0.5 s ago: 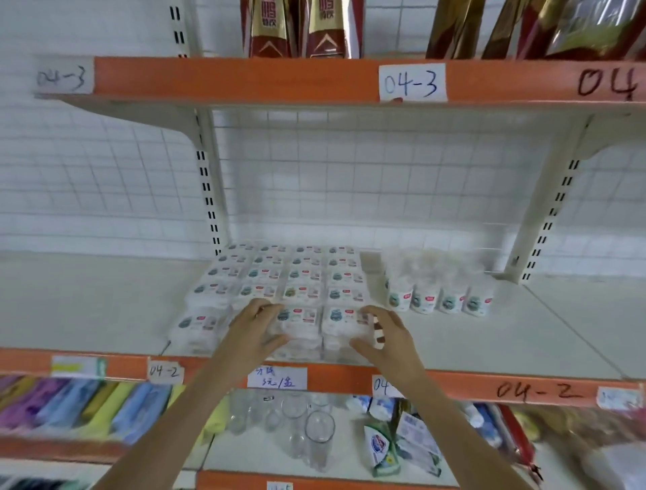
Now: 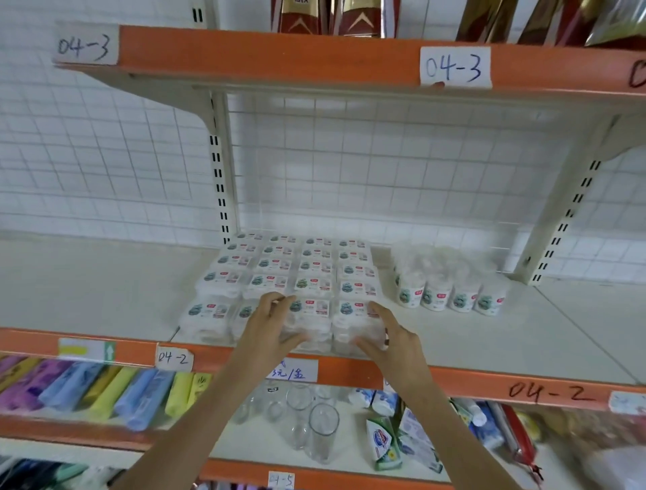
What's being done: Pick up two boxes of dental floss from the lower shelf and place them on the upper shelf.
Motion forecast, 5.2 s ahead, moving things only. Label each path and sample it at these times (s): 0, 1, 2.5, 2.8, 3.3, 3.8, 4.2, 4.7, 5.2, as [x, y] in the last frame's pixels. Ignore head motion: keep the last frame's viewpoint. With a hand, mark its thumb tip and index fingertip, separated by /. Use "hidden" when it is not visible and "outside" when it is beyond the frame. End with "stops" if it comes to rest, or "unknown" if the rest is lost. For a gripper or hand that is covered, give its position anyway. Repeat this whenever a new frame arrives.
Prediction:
left hand: [307, 340]/[294, 301] [321, 316]/[310, 271] [419, 278]/[418, 262] [418, 280]/[417, 269] [422, 277]/[419, 265] [423, 278]/[420, 265] [423, 279]/[420, 265] [459, 265]/[453, 256] [481, 283]/[477, 274]
right hand: [355, 337]/[368, 301] [355, 309]/[366, 284] [445, 279]/[437, 266] [441, 279]/[435, 270] [442, 282]/[437, 276] [444, 282]/[438, 277] [447, 282]/[439, 274] [495, 265]/[486, 260] [503, 280]/[494, 275]

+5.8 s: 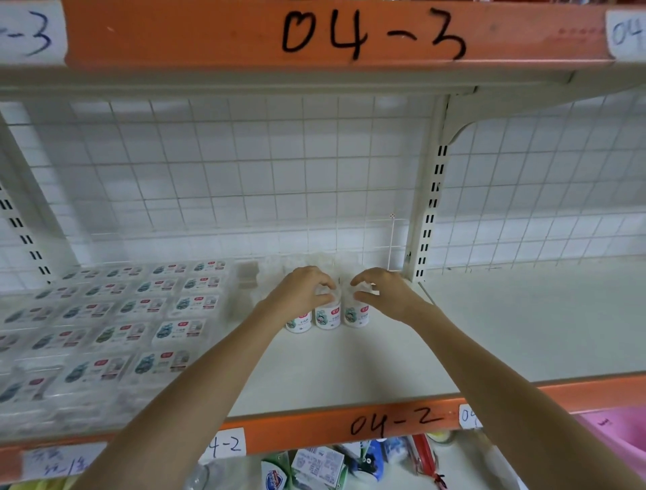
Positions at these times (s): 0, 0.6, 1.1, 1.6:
left hand: [332, 295]/[335, 285] [322, 289]/[325, 280] [56, 382]/[71, 358] [61, 401]/[79, 381]
right hand: [356, 294]/[352, 288] [346, 288]/[346, 270] [174, 369]/[175, 336] [163, 386]/[152, 361]

